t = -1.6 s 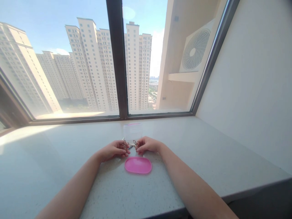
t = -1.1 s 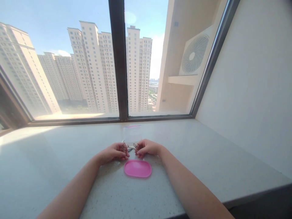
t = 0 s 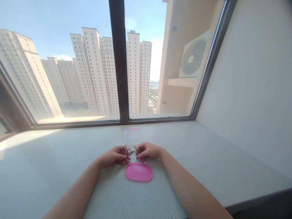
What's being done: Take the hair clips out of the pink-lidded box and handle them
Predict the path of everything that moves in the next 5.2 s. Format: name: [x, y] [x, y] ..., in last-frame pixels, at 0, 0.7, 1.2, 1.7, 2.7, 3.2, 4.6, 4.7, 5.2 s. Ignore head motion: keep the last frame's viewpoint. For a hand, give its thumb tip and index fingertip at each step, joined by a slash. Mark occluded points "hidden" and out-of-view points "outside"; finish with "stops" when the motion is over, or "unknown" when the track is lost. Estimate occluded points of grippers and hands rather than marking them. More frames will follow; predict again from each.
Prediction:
left hand: [128, 159]/[128, 155] [128, 158]/[128, 155] [128, 158]/[128, 155] [128, 158]/[128, 155] [128, 157]/[128, 155] [132, 157]/[131, 156] [134, 149]/[132, 153] [133, 149]/[132, 153] [130, 146]/[129, 150]
right hand: [139, 159]/[137, 156] [139, 160]/[138, 156] [139, 160]/[138, 156] [138, 160]/[138, 157] [138, 157]/[136, 155] [135, 156]/[134, 154] [131, 155]/[133, 152] [131, 154]/[133, 152] [131, 152]/[130, 149]

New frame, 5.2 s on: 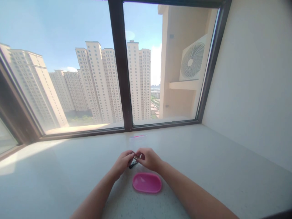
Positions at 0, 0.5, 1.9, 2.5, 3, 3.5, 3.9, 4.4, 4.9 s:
metal bow hair clip: hidden [135, 155] [138, 145] [140, 145] [140, 152] [140, 152] [140, 152] hidden hidden
metal bow hair clip: hidden [137, 154] [141, 144] [142, 144] [142, 152] [142, 152] [142, 152] hidden hidden
left hand: [136, 154]/[135, 158] [135, 152]/[135, 153] [135, 157]/[138, 147] [137, 157]/[133, 138] [136, 156]/[135, 139] [125, 150]/[129, 148] [128, 155]/[131, 151] [126, 155]/[127, 154] [126, 155]/[127, 156]
right hand: [138, 160]/[136, 157] [137, 157]/[136, 157] [145, 145]/[143, 144] [146, 145]/[143, 145] [145, 147]/[143, 145] [146, 147]/[143, 145] [144, 150]/[141, 149] [141, 159]/[139, 160] [145, 159]/[143, 158]

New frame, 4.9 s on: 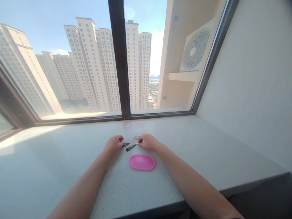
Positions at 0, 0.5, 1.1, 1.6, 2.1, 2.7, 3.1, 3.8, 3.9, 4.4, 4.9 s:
slim gold hair clip: [123, 141] [126, 141] [124, 138] [124, 136] [124, 137] [124, 136] [123, 135] [124, 133] [125, 134] [126, 135] [127, 136]
left hand: [122, 142]/[123, 142] [122, 143]/[126, 143] [124, 139]/[124, 140] [125, 138]/[126, 139] [125, 137]/[126, 138] [126, 136]/[126, 137] [127, 139]/[125, 136] [126, 138]/[123, 128] [126, 139]/[124, 129] [127, 141]/[127, 130] [127, 141]/[128, 131]

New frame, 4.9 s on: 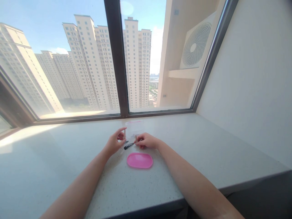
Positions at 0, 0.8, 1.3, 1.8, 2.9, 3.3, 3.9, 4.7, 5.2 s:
left hand: [126, 140]/[127, 129] [127, 140]/[127, 130] [129, 141]/[128, 131] [127, 140]/[127, 129] [128, 142]/[128, 130] stops
right hand: [136, 146]/[135, 144] [136, 145]/[136, 142] [135, 145]/[137, 143] [136, 143]/[136, 142] [137, 144]/[134, 135] stops

